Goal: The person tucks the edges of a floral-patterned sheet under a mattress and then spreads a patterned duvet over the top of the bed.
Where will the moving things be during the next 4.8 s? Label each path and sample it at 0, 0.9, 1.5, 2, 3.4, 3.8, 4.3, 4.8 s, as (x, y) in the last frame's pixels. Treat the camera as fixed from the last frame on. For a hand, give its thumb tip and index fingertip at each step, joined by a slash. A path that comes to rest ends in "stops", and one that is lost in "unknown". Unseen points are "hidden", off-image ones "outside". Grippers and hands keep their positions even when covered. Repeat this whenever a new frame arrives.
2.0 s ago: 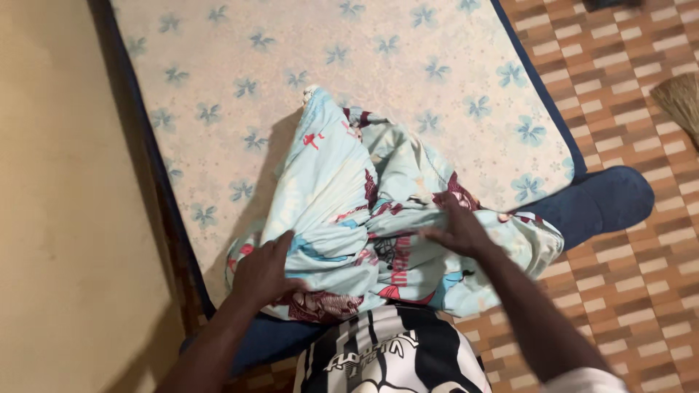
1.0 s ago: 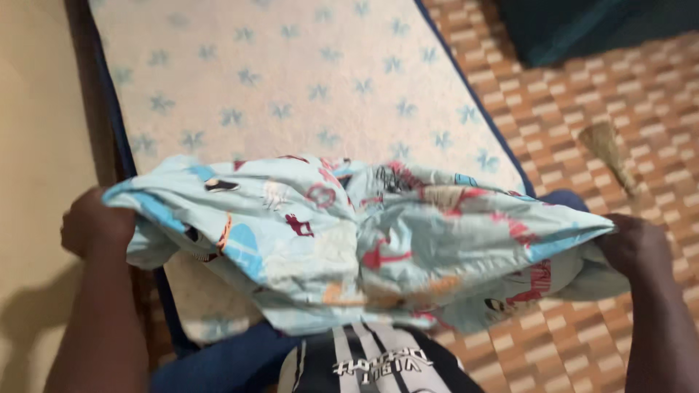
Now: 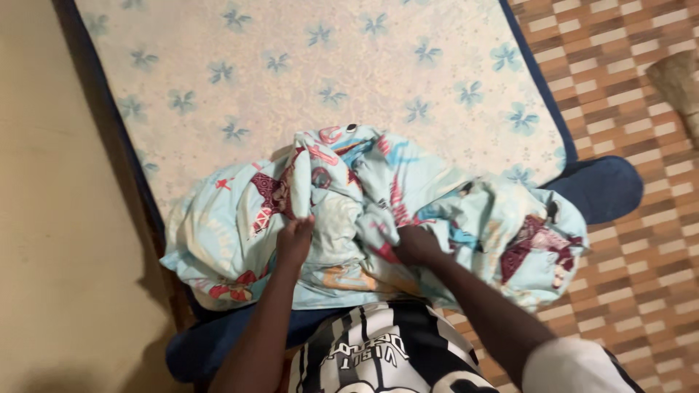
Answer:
light blue patterned duvet: (371, 224) (400, 168) (344, 193) (345, 207) (336, 173) (336, 173) (336, 173) (363, 163)
left hand: (313, 219)/(308, 226) (100, 57)/(123, 41) (301, 223)/(299, 213) (253, 241)/(251, 234) (248, 311)/(255, 299) (186, 348)/(199, 332) (111, 312)/(136, 302) (63, 319)/(93, 307)
right hand: (392, 253)/(400, 240) (600, 124)/(602, 122) (432, 218)/(441, 205) (492, 254)/(515, 244) (351, 236)/(353, 217) (220, 305)/(221, 287) (208, 314)/(222, 294) (239, 243)/(250, 237)

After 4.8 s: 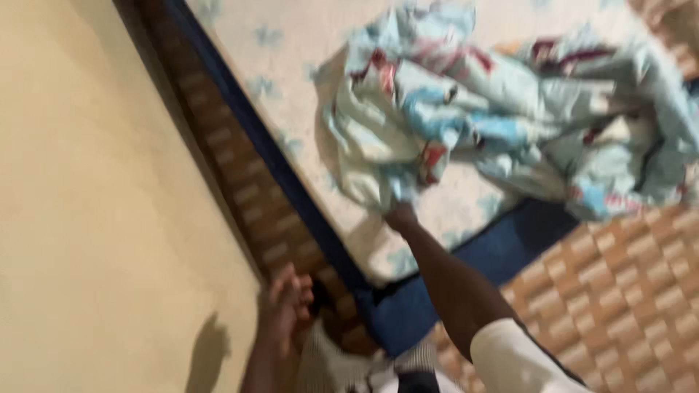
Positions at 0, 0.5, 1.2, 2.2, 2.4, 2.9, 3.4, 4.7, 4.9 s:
light blue patterned duvet: (502, 115) (458, 129) (426, 55) (411, 53) (404, 32) outside outside outside outside
left hand: (286, 286)/(287, 279) (304, 209)/(332, 217) (250, 68)/(291, 83) (293, 93)/(304, 103) (279, 50)/(291, 79) outside (252, 17)/(274, 12) outside outside
right hand: (379, 210)/(383, 205) (310, 257)/(319, 259) (242, 131)/(244, 134) (313, 96)/(312, 102) (285, 59)/(284, 62) (221, 12)/(265, 12) (305, 16)/(307, 12) outside outside

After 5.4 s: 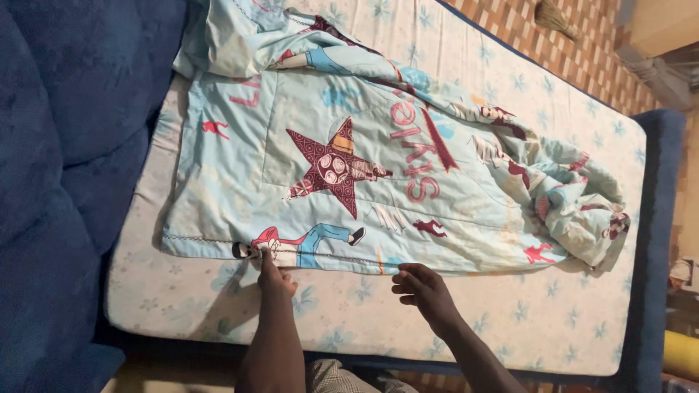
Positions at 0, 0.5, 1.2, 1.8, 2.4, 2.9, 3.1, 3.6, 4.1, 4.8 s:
light blue patterned duvet: (388, 158) (491, 210) (392, 207) (458, 221) (390, 211) (440, 252) (460, 266) (433, 242) (495, 274) (630, 348)
left hand: (264, 248)/(278, 261) (287, 234)/(292, 224) (374, 298)/(387, 305) (299, 261)/(312, 252) (465, 367)/(462, 383) (491, 342)/(495, 325) (489, 352)/(493, 328) (444, 352)/(455, 325) (429, 333)/(432, 330) outside
right hand: (404, 275)/(398, 270) (486, 272)/(452, 264) (408, 310)/(387, 319) (539, 272)/(514, 259) (483, 357)/(468, 367) (536, 358)/(526, 353) (512, 335)/(505, 338) (506, 306)/(488, 301) outside outside

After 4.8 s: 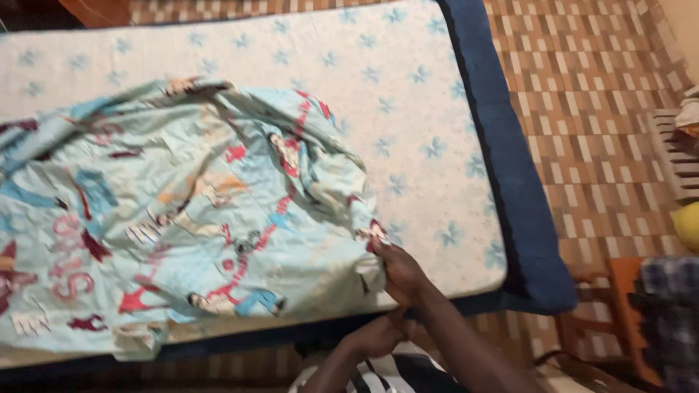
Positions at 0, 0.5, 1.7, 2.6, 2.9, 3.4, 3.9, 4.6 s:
light blue patterned duvet: (186, 213) (206, 211) (304, 206) (349, 214) (362, 231) (333, 175) (346, 224) (341, 208)
left hand: (410, 333)/(415, 315) (319, 275)/(333, 263) (419, 317)/(421, 309) (479, 267)/(489, 255) (488, 272)/(478, 267) (463, 301)/(459, 294) (452, 289)/(449, 280) (471, 184)/(468, 185)
right hand: (380, 240)/(363, 249) (424, 231)/(396, 229) (535, 195)/(500, 203) (477, 230)/(481, 237) (478, 239)/(483, 245) (415, 150)/(385, 161) (434, 90)/(419, 87) (456, 186)/(438, 183)

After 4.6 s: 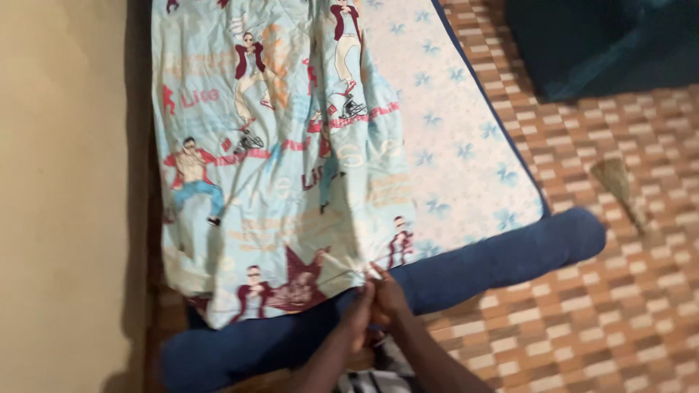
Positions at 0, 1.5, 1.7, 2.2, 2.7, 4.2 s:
light blue patterned duvet: (278, 142) (335, 125) (371, 122) (410, 132) (448, 112) (434, 79)
left hand: (366, 288)/(376, 296) (463, 201)/(464, 190) (488, 206)/(481, 199) (545, 221)/(538, 228) (569, 197)/(567, 194) (602, 137)/(573, 142)
right hand: (370, 283)/(371, 265) (494, 216)/(489, 214) (531, 186)/(509, 194) (603, 193)/(599, 193) (616, 194)/(617, 194) (454, 84)/(454, 88)

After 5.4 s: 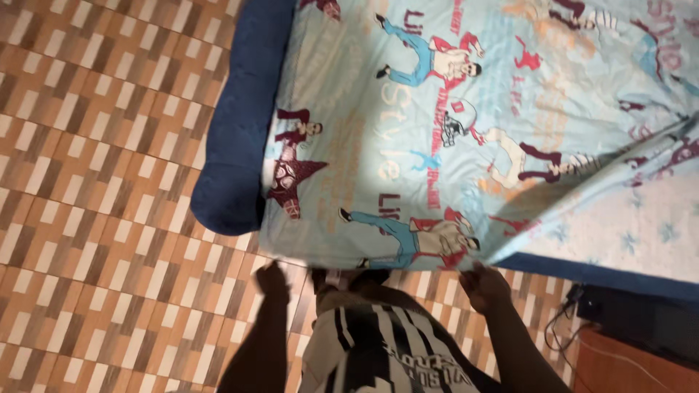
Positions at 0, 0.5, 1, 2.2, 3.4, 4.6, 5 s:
light blue patterned duvet: (470, 120) (444, 149) (451, 134) (463, 142) (505, 122) (524, 125) (542, 122)
left hand: (290, 262)/(296, 260) (379, 245)/(396, 247) (356, 256)/(367, 255) (491, 274)/(488, 259) (604, 255)/(593, 246) (576, 237)/(570, 237) (627, 223)/(613, 222)
right hand: (476, 259)/(474, 263) (428, 254)/(427, 253) (468, 212)/(458, 220) (499, 258)/(499, 262) (590, 266)/(582, 269) (674, 202)/(664, 201) (662, 227)/(654, 228)

